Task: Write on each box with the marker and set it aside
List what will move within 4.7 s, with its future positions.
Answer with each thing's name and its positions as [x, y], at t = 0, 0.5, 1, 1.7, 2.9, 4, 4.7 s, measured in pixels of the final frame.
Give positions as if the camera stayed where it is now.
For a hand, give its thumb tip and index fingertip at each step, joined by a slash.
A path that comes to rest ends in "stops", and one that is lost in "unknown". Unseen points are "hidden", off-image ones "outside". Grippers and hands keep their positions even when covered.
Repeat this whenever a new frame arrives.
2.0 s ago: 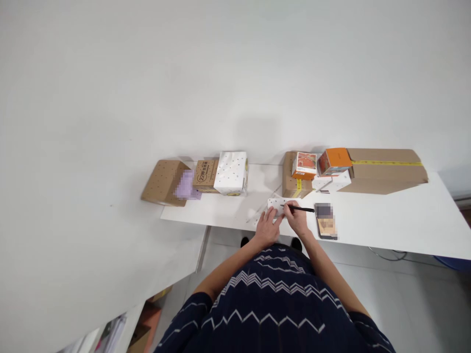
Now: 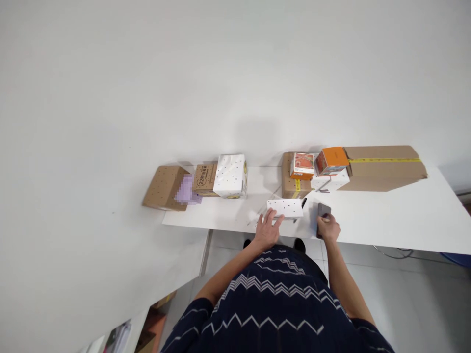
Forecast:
smartphone: [324, 220] [298, 228] [289, 233] [295, 232] [323, 219] [324, 224] [324, 224]
small white dotted box: [285, 208] [277, 207] [280, 203] [275, 204] [215, 215] [202, 197] [202, 197]
small orange box: [302, 166] [302, 166] [302, 166] [302, 166] [302, 166] [290, 173] [271, 215]
left hand: [278, 228]/[283, 215] [279, 230]/[282, 217] [278, 227]/[281, 215] [279, 230]/[282, 216] [216, 224]/[210, 209] [251, 216]/[253, 208] [270, 211]/[263, 202]
right hand: [319, 216]/[326, 214] [306, 219]/[287, 217] [295, 223]/[277, 221] [303, 221]/[283, 221] [315, 221]/[324, 215] [296, 179]/[298, 172] [278, 221]/[276, 215]

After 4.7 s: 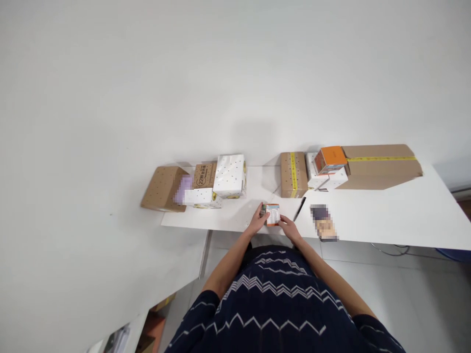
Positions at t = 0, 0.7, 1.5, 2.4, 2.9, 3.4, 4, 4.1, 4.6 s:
black marker: [300, 209] [300, 209] [300, 209] [300, 209] [300, 209] [300, 208] [288, 217] [289, 216] [284, 217]
left hand: [270, 211]/[262, 202] [268, 224]/[260, 207] [261, 217]/[263, 215] [266, 215]/[267, 212] [268, 219]/[268, 220] [279, 236]/[267, 210] [281, 229]/[269, 209] stops
right hand: [278, 220]/[275, 215] [276, 218]/[275, 218] [278, 215]/[277, 218] [283, 212]/[280, 212] [284, 214]/[283, 221] [296, 213]/[298, 214] [280, 211]/[279, 211] [278, 212]/[278, 212] [277, 213]/[276, 213]

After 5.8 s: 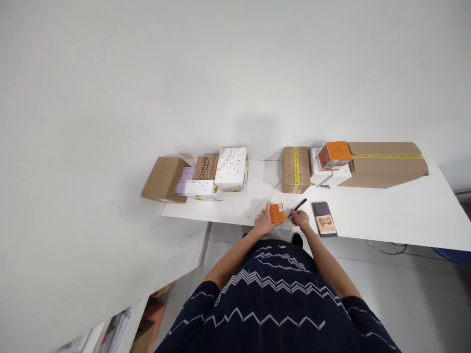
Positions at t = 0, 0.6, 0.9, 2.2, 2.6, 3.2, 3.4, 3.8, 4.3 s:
smartphone: [324, 219] [320, 216] [311, 216] [283, 229] [284, 227] [330, 222] [325, 219] [327, 214] [328, 217]
small orange box: [277, 213] [277, 213] [277, 212] hidden hidden [272, 213] [252, 212] [228, 200] [228, 198]
left hand: [280, 223]/[269, 203] [279, 223]/[270, 203] [280, 222]/[270, 203] [281, 213]/[274, 208] [280, 215]/[272, 206] [272, 223]/[267, 204] [253, 219]/[246, 203] [231, 206]/[219, 195] [234, 213]/[228, 203]
right hand: [291, 209]/[292, 215] [314, 216]/[324, 214] [317, 211]/[303, 213] [289, 218]/[273, 221] [289, 216]/[273, 219] [324, 218]/[331, 217] [321, 221]/[332, 214] [318, 208]/[326, 202] [324, 158]/[346, 147]

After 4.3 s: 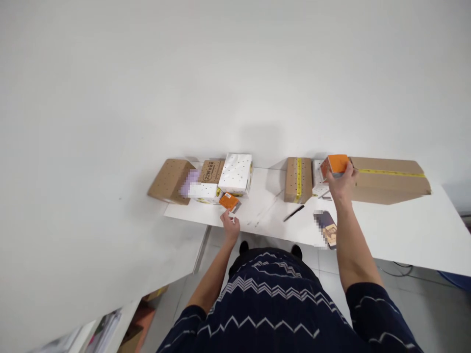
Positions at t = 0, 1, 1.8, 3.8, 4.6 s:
orange box with patterned sides: [336, 166] [272, 219] [271, 223] [265, 215] [265, 216]
left hand: [235, 219]/[230, 208] [262, 216]/[262, 214] [264, 224]/[265, 220] [265, 217]/[261, 209] [262, 217]/[263, 213]
right hand: [327, 171]/[349, 162] [278, 224]/[284, 215] [282, 230]/[277, 223] [281, 223]/[279, 221] [290, 219]/[293, 222]

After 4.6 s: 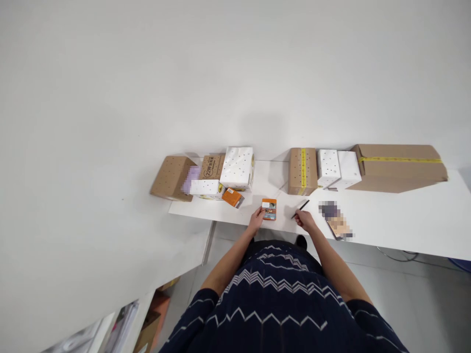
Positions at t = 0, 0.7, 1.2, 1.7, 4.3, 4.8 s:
black marker: [300, 209] [288, 208] [284, 208] [290, 208] [301, 198] [301, 198]
smartphone: [336, 220] [336, 220] [336, 220] [336, 220] [283, 229] [283, 229]
right hand: [295, 211]/[297, 213] [276, 206]/[276, 206] [274, 207]/[273, 207] [279, 205]/[278, 206] [289, 220]/[272, 223] [289, 220]/[272, 223]

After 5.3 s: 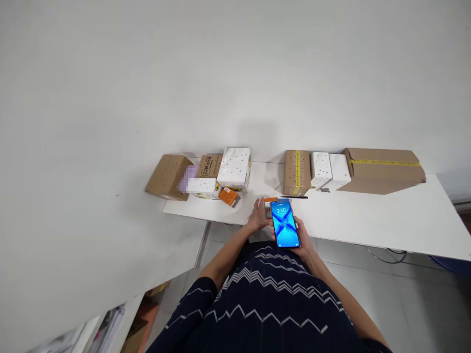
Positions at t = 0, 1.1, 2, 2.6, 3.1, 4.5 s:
smartphone: [285, 224] [321, 218] stops
dotted brown box with yellow tape: [297, 173] [297, 173] [279, 186] [275, 209] [274, 211] [270, 217]
right hand: [291, 217]/[276, 217] [306, 209]/[313, 200] [307, 190]/[300, 189] [302, 205]/[294, 204] unknown

